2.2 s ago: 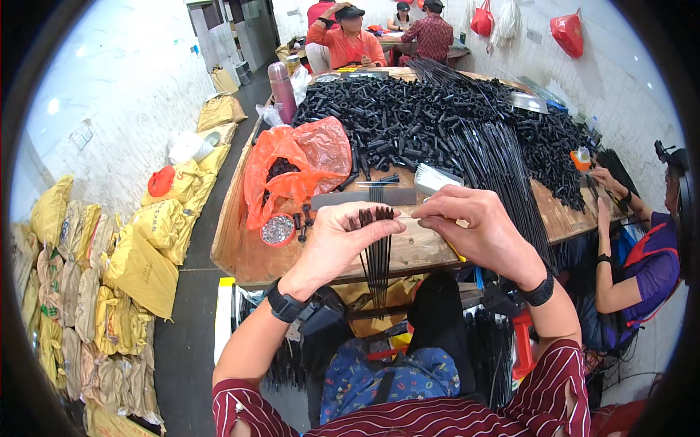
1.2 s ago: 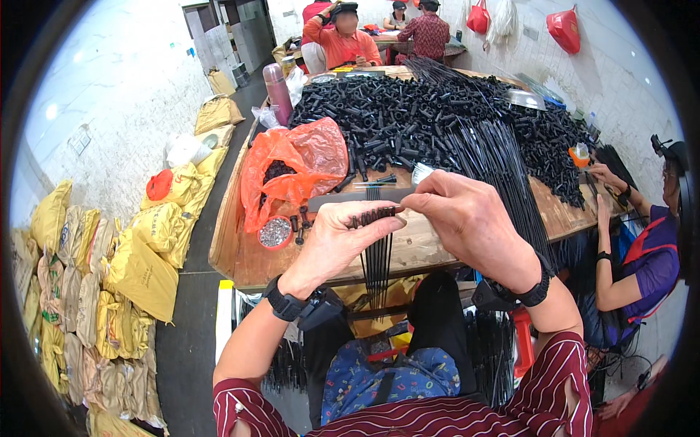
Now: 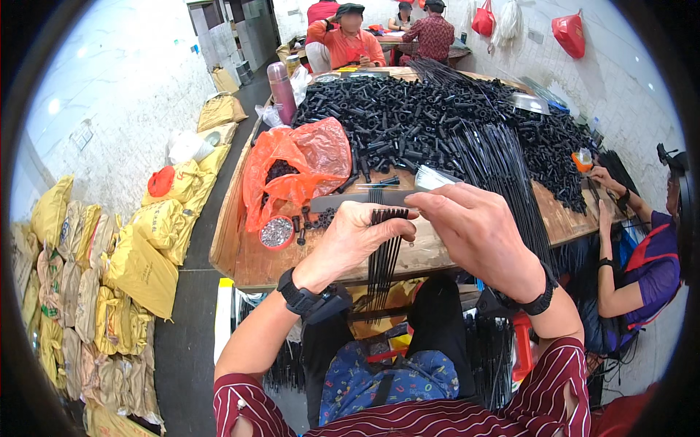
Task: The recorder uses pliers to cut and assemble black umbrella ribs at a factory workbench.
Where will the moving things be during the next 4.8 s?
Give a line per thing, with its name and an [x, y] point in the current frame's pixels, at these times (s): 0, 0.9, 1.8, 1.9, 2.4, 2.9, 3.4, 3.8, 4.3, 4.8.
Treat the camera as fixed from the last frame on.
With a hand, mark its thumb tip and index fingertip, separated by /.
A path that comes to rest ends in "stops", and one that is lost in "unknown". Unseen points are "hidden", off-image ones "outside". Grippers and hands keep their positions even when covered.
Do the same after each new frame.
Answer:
bundle of black umbrella ribs: [383, 260] [376, 259] [341, 238] [360, 285] [399, 321] [379, 177] [396, 253] [383, 281] [384, 275] [388, 286]
thin silver wire: [411, 210] [386, 217] hidden hidden hidden hidden hidden [358, 244] [364, 247] [380, 246]
left hand: [408, 225]/[414, 225] [387, 283]/[393, 281] [287, 157]/[266, 157] [336, 234]/[316, 205] [379, 332]/[361, 348] [389, 176]/[384, 201] [400, 239]/[412, 255] [334, 247]/[355, 249] [346, 247]/[362, 242] [356, 254]/[368, 254]
right hand: [440, 221]/[421, 203] [387, 209]/[370, 200] [391, 304]/[395, 306] [402, 317]/[405, 317] [391, 289]/[394, 287] [406, 208]/[392, 209] [389, 212]/[384, 220] [372, 256]/[365, 262] [373, 254]/[366, 261] [375, 265]/[368, 272]

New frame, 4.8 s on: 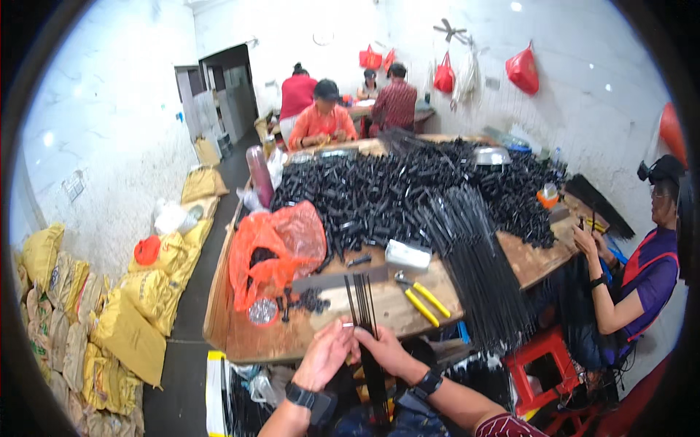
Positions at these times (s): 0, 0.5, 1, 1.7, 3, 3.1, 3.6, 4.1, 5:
bundle of black umbrella ribs: [370, 350] [364, 344] [399, 361] hidden [400, 365] [401, 365] [404, 361] [406, 362] [401, 366]
thin silver wire: [358, 316] [372, 313] [384, 311] hidden [374, 321] [376, 321] [378, 318] [377, 320] [372, 326]
black plastic umbrella runner: hidden hidden hidden [341, 230] [371, 232] [364, 232] [365, 237] [384, 231] [383, 206]
left hand: [338, 325]/[349, 324] [365, 296]/[366, 288] [354, 263]/[353, 255] [352, 235]/[348, 234] [371, 238]/[373, 230] [364, 242]/[366, 233] [362, 244]/[365, 239] [388, 235]/[383, 230] [390, 213]/[385, 213]
right hand: [356, 333]/[350, 339] [360, 324]/[349, 340] [380, 320]/[376, 328] unknown

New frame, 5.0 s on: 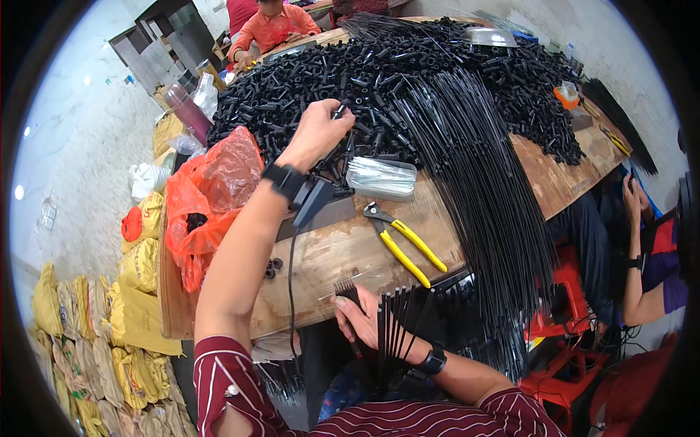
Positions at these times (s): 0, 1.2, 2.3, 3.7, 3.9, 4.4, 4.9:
bundle of black umbrella ribs: [383, 339] [380, 336] [391, 336] [375, 357] stops
thin silver wire: [342, 286] [343, 284] [358, 271] [334, 294] stops
black plastic umbrella runner: [338, 111] [367, 138] [322, 260] [275, 292] [274, 293] [277, 294] [282, 294]
slim black plastic sleeve: hidden hidden [321, 274] [310, 298] stops
left hand: [350, 120]/[344, 120] [367, 150]/[369, 142] [322, 279]/[323, 266] [309, 298]/[306, 281] [309, 299]/[304, 283] stops
right hand: [339, 303]/[339, 308] [342, 298]/[345, 312] [350, 290]/[347, 297] [332, 319]/[328, 314] stops

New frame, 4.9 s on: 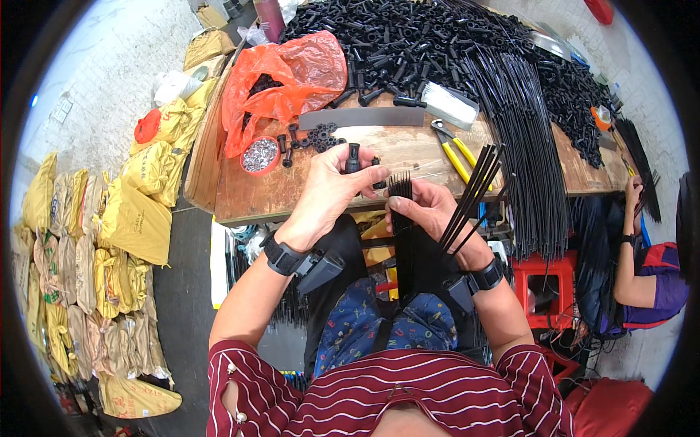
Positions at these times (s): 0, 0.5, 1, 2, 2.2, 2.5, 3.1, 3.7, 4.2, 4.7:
bundle of black umbrella ribs: [421, 249] [419, 248] [418, 247] [409, 243] [410, 243] [405, 240] [395, 228] stops
black plastic umbrella runner: [352, 161] [352, 159] [349, 173] [352, 190] [354, 190] [350, 191] [345, 187] [352, 193] [331, 153] [346, 152]
left hand: [386, 169]/[375, 159] [384, 169]/[374, 162] [373, 169]/[376, 167] [385, 191]/[382, 170] [386, 193]/[383, 171] [383, 190]/[380, 172] [378, 186]/[383, 169] [374, 192]/[386, 180] [335, 119]/[361, 122] [346, 117]/[379, 128]
right hand: [393, 201]/[385, 197] [389, 201]/[412, 211] [391, 200]/[398, 211] [389, 206]/[387, 196] [390, 203]/[387, 191] [388, 204]/[383, 189] [391, 196]/[380, 188] [390, 202]/[371, 193] [385, 203]/[374, 208] [380, 206]/[368, 211]

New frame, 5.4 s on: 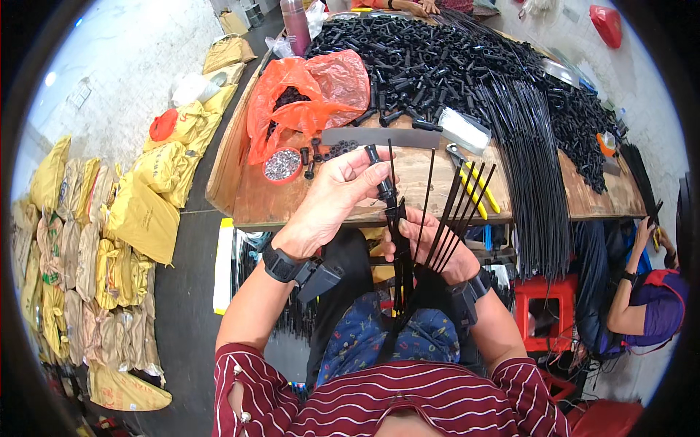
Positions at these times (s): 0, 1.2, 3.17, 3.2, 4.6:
left hand: [388, 165]/[396, 156] [398, 152]/[401, 164] [387, 179]/[396, 170] [388, 180]/[397, 170] [395, 216]/[397, 191]

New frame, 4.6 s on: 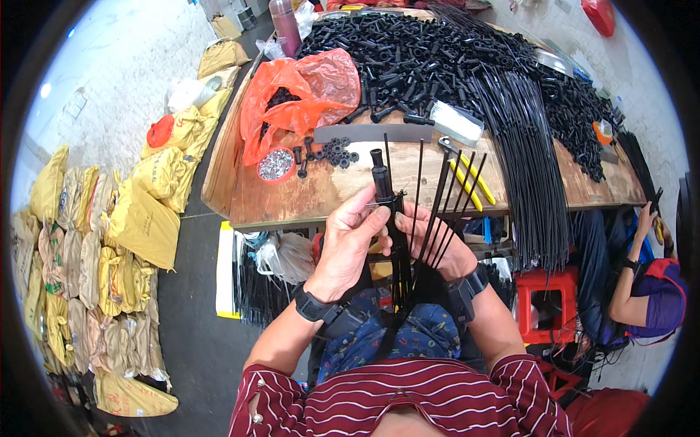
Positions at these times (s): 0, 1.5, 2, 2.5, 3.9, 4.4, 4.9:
bundle of black umbrella ribs: [407, 251] [405, 251] [400, 252] [404, 252] [382, 241] [377, 241] [370, 231]
thin silver wire: [383, 201] hidden hidden hidden hidden [389, 183] [383, 175]
black plastic umbrella runner: [381, 178] [377, 178] [374, 177] [384, 177] [387, 162] [375, 157] [362, 150]
left hand: [387, 210]/[389, 184] [380, 208]/[384, 184] [387, 209]/[378, 178] [379, 202]/[389, 182] [386, 183]/[400, 177] [376, 173]/[391, 173] [359, 163]/[381, 166]
right hand: [397, 219]/[384, 217] [391, 220]/[382, 222] [395, 212]/[381, 214] [400, 213]/[385, 205] [383, 204]/[387, 181] [377, 200]/[377, 189] [373, 195]/[371, 192]

